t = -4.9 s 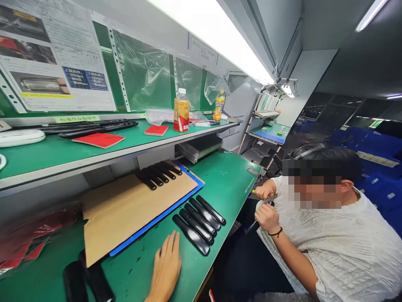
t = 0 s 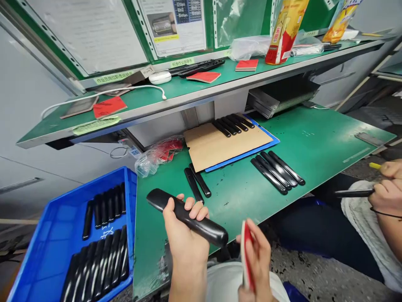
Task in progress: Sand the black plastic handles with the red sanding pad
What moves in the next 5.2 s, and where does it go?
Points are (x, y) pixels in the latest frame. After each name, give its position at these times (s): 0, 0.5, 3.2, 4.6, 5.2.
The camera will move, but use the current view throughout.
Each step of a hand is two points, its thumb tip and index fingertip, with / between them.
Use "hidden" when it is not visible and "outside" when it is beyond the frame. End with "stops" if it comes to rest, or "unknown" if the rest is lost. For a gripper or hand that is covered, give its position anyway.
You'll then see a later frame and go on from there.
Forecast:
red sanding pad: (247, 256) (240, 195) (297, 208) outside (262, 203)
black plastic handle: (187, 217) (185, 230) (185, 191) stops
black plastic handle: (269, 176) (269, 176) (253, 212) hidden (213, 256)
left hand: (175, 198)/(180, 200) (180, 201)/(178, 203) (247, 188)/(247, 188) unknown
right hand: (240, 268)/(241, 234) (238, 213)/(234, 192) (309, 215)/(294, 203) (228, 262)/(210, 254) (269, 199)/(249, 184)

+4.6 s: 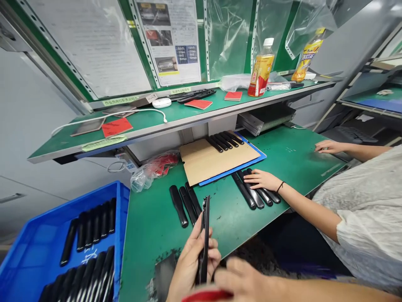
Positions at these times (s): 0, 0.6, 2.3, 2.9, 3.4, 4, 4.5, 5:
red sanding pad: (206, 295) (245, 209) (191, 201) (199, 232) outside (207, 222) (228, 232) (225, 232)
black plastic handle: hidden (201, 253) (160, 237) (159, 239) (158, 244) (160, 219) (206, 207) (183, 205)
right hand: (215, 261)/(200, 254) (250, 205)/(234, 193) (196, 216)/(191, 200) (206, 249)/(194, 218) outside (208, 249)/(196, 232) (233, 248)/(224, 229) (229, 246)/(221, 229)

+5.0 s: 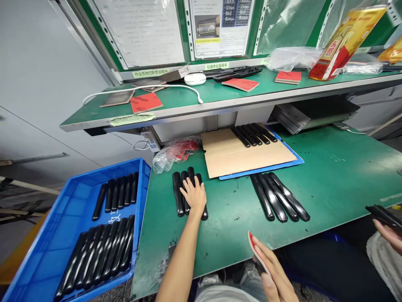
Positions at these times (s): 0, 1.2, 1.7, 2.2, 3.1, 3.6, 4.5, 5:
red sanding pad: (258, 253) (349, 280) (333, 258) (255, 219) outside outside (280, 253) (264, 186)
black plastic handle: (201, 197) (224, 212) stops
black plastic handle: (263, 197) (271, 199) (266, 240) hidden hidden hidden outside outside
left hand: (202, 184)/(196, 177) (266, 194)/(256, 183) (262, 202)/(261, 203) unknown
right hand: (263, 273)/(253, 248) (353, 289)/(330, 257) (345, 267)/(317, 244) (257, 247)/(238, 229) outside outside (283, 263)/(265, 218) (258, 219)/(236, 207)

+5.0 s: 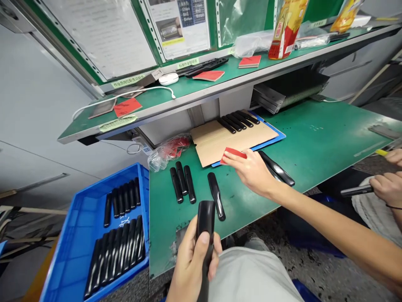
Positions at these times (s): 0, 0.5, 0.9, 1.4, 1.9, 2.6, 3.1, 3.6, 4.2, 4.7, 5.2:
red sanding pad: (233, 156) (231, 207) (220, 219) (210, 207) (195, 246) (221, 228) (189, 294) (234, 220) (251, 216) (306, 209) (387, 220)
black plastic handle: (205, 250) (168, 222) (182, 211) (175, 215) (173, 229) (164, 227) (178, 225) (189, 197) (195, 184) (185, 182) (185, 182)
black plastic handle: (263, 174) (263, 174) (263, 174) (263, 174) (263, 174) (263, 174) (263, 174) (263, 174) (263, 174) (264, 175) (263, 195)
left hand: (212, 228)/(213, 217) (158, 205)/(147, 211) (166, 197)/(168, 204) (156, 196)/(154, 208) (154, 197)/(148, 213) (137, 189)/(153, 175) (163, 188)/(171, 176) unknown
right hand: (231, 181)/(215, 176) (232, 210)/(222, 195) (213, 223)/(209, 194) (215, 220)/(205, 209) (210, 205)/(201, 192) (226, 246)/(214, 216) outside (246, 240)/(230, 217) (260, 233)/(247, 214) (315, 208)/(294, 197) (360, 216)/(341, 204)

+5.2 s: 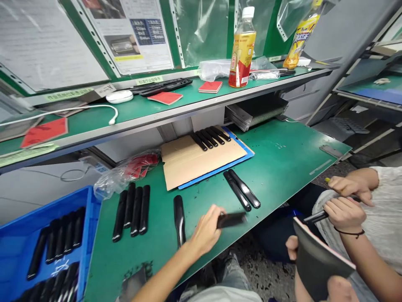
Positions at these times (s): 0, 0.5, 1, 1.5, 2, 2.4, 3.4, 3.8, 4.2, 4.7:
red sanding pad: (319, 262) outside (162, 244) outside (148, 211) (165, 263) outside outside (157, 241) outside
black plastic handle: (225, 221) (141, 274) (127, 293) outside outside outside outside outside outside outside
left hand: (220, 223)/(227, 216) (129, 261)/(155, 240) unknown
right hand: (298, 257)/(286, 239) outside (164, 224)/(151, 244) outside (151, 224)/(146, 211) (172, 246)/(156, 245) outside (138, 265)/(127, 251) (156, 260)/(149, 239) outside/(132, 294)

